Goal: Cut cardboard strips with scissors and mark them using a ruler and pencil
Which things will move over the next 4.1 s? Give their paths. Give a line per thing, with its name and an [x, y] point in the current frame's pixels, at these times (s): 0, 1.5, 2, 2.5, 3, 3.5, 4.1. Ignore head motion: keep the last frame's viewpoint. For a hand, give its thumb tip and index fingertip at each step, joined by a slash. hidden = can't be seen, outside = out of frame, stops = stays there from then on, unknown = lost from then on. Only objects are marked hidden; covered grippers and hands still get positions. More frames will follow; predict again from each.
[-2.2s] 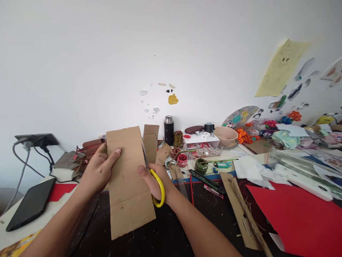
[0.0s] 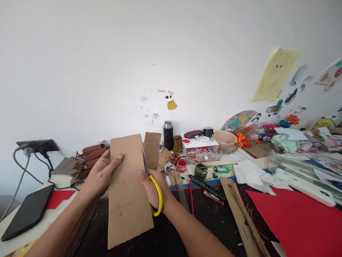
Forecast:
left hand: [127, 153]/[123, 151] [129, 154]/[125, 154] [129, 154]/[126, 153] [130, 155]/[127, 153] [132, 157]/[126, 155] [129, 158]/[125, 152] [133, 158]/[127, 155]

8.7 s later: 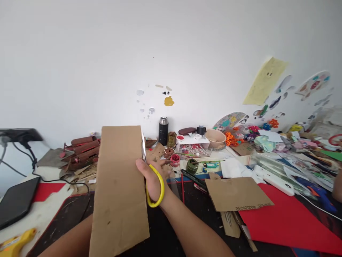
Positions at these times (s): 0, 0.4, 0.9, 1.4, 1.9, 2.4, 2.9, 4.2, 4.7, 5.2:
yellow and red handled scissors: hidden [153, 166] [151, 166] [149, 167] [148, 170] [146, 172] [147, 171] stops
long brown cardboard strip: hidden [134, 178] [128, 181] [126, 178] [130, 184] [128, 182] [130, 185] [131, 188] [134, 191] [135, 192]

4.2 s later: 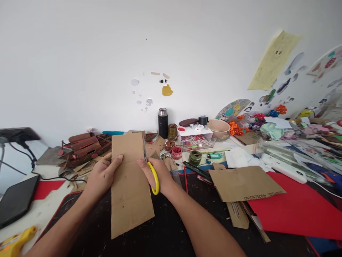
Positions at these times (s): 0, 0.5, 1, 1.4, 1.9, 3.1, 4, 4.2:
long brown cardboard strip: [130, 183] [133, 186] [134, 187] [134, 186] [134, 186] [133, 190] stops
left hand: [126, 154]/[126, 153] [131, 158]/[129, 158] [129, 159]/[129, 158] [131, 159]/[128, 158] [130, 158]/[128, 158] [131, 160]/[126, 162] stops

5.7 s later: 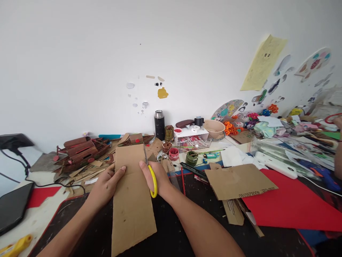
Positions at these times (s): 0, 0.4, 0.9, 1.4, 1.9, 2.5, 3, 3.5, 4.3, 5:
long brown cardboard strip: [133, 197] [132, 197] [132, 197] [134, 198] [134, 199] [133, 197] [132, 197] [126, 180] stops
left hand: [130, 164]/[129, 165] [131, 164]/[128, 167] [130, 165]/[128, 168] [133, 166]/[131, 169] [134, 167]/[129, 169] [132, 166]/[129, 167] [132, 166]/[130, 165] [116, 158]/[119, 158] [114, 154]/[117, 154] [119, 154]/[121, 154]
right hand: [137, 161]/[140, 175] [137, 162]/[140, 176] [138, 161]/[141, 174] [140, 159]/[141, 173] [139, 159]/[145, 174] [141, 160]/[148, 174] [142, 159]/[148, 174] [143, 156]/[148, 167] [139, 159]/[146, 171] [132, 167]/[140, 175]

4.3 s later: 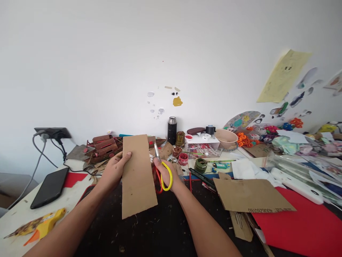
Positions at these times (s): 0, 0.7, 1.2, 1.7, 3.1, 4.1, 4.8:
yellow and red handled scissors: [160, 162] [156, 165] [156, 166] [157, 167] [156, 169] [155, 169] [154, 171]
long brown cardboard strip: [138, 176] [139, 176] [141, 179] [141, 182] [142, 182] [139, 183] [140, 190]
left hand: [134, 151]/[135, 152] [137, 152]/[138, 153] [139, 154]/[139, 155] [142, 156]/[141, 158] [140, 157]/[139, 159] [136, 160]/[136, 160] [139, 163]/[136, 168]
right hand: [153, 158]/[158, 171] [147, 165]/[152, 174] [149, 162]/[150, 174] [146, 164]/[148, 171] [144, 165]/[148, 173] [147, 164]/[149, 179] [140, 169]/[145, 177]

